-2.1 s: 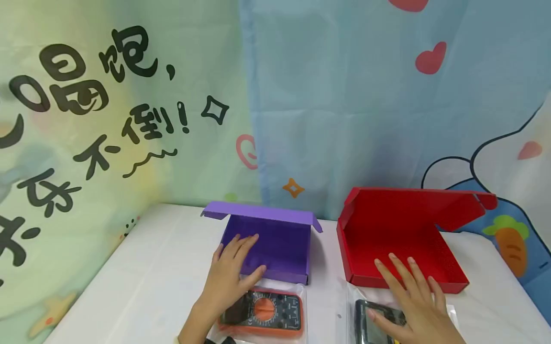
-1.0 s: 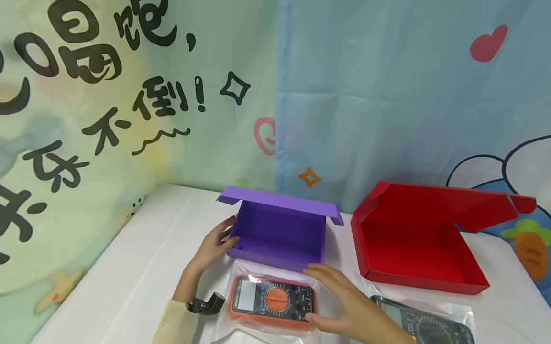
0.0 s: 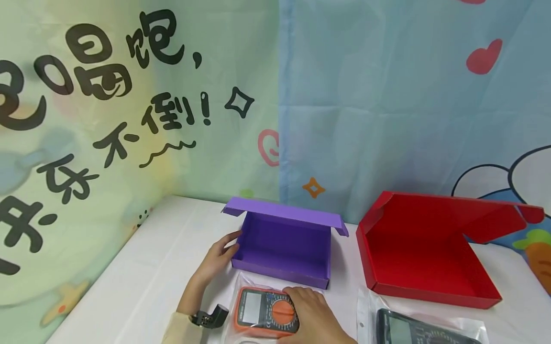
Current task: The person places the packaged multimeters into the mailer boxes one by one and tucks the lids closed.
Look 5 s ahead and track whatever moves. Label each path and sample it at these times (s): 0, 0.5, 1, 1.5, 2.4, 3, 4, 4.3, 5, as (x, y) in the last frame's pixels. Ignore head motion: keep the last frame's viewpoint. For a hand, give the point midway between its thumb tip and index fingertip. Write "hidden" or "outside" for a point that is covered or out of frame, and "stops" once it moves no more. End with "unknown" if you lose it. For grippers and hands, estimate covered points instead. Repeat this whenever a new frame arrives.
orange multimeter in clear bag: (275, 312) (276, 312) (282, 310) (286, 284) (288, 243) (286, 236) (289, 233) (289, 236) (288, 242)
right hand: (296, 306) (297, 306) (302, 306) (308, 279) (308, 242) (305, 231) (308, 227) (305, 228) (305, 233)

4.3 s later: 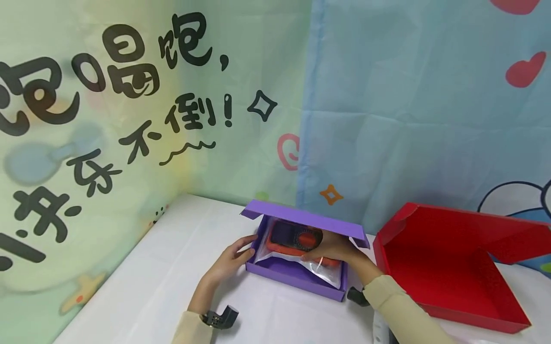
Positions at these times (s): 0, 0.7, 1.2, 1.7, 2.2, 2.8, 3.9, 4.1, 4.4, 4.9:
left hand: (275, 239) (276, 239) (275, 241) (277, 241) (277, 241) (273, 238) (265, 215) (268, 212) (272, 209) (276, 209)
right hand: (319, 236) (319, 241) (321, 232) (327, 233) (330, 239) (348, 254) (387, 235) (387, 236) (380, 234) (375, 236)

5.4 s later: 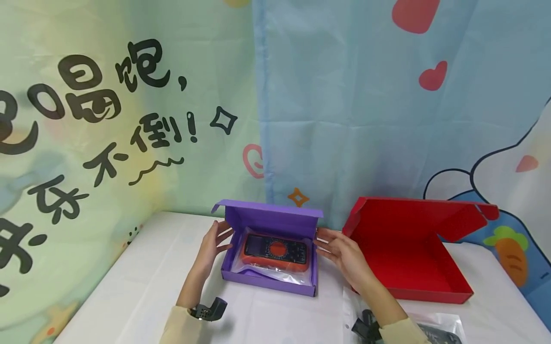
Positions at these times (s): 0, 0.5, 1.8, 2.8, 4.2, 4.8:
purple mailer box: (271, 247) (271, 254) (271, 258) stops
left hand: (245, 217) (237, 225) (246, 242) (244, 258) (243, 265) (245, 266)
right hand: (338, 230) (342, 230) (333, 247) (333, 270) (326, 282) (326, 289)

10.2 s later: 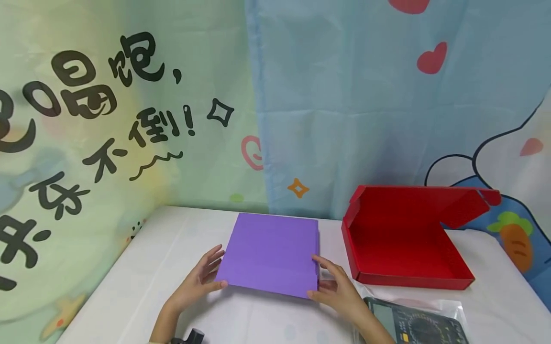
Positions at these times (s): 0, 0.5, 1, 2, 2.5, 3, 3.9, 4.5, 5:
left hand: (246, 258) (249, 262) (250, 262) (248, 260) (248, 267) (249, 268) (254, 261) (254, 258) (256, 254)
right hand: (326, 267) (324, 280) (323, 267) (323, 271) (323, 270) (325, 267) (325, 260) (325, 261) (332, 260)

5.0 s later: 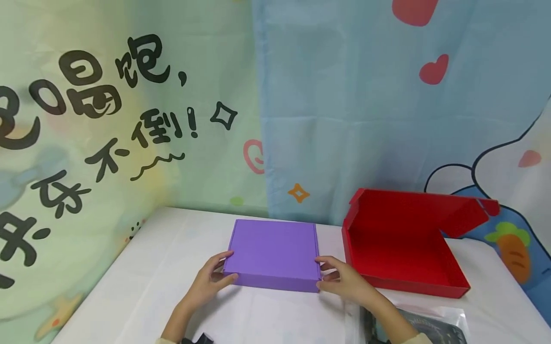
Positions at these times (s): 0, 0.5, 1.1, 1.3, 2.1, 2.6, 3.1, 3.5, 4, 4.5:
dark green multimeter in clear bag: (418, 330) (418, 330) (414, 336) (418, 338) (419, 334) (420, 334) (439, 321) (453, 289) (434, 248) (415, 240)
left hand: (256, 257) (268, 251) (333, 237) (356, 228) (366, 214) stops
right hand: (331, 265) (377, 282) (416, 320) (416, 327) (418, 329) (419, 327) (434, 311) (447, 281) (433, 246) (417, 237)

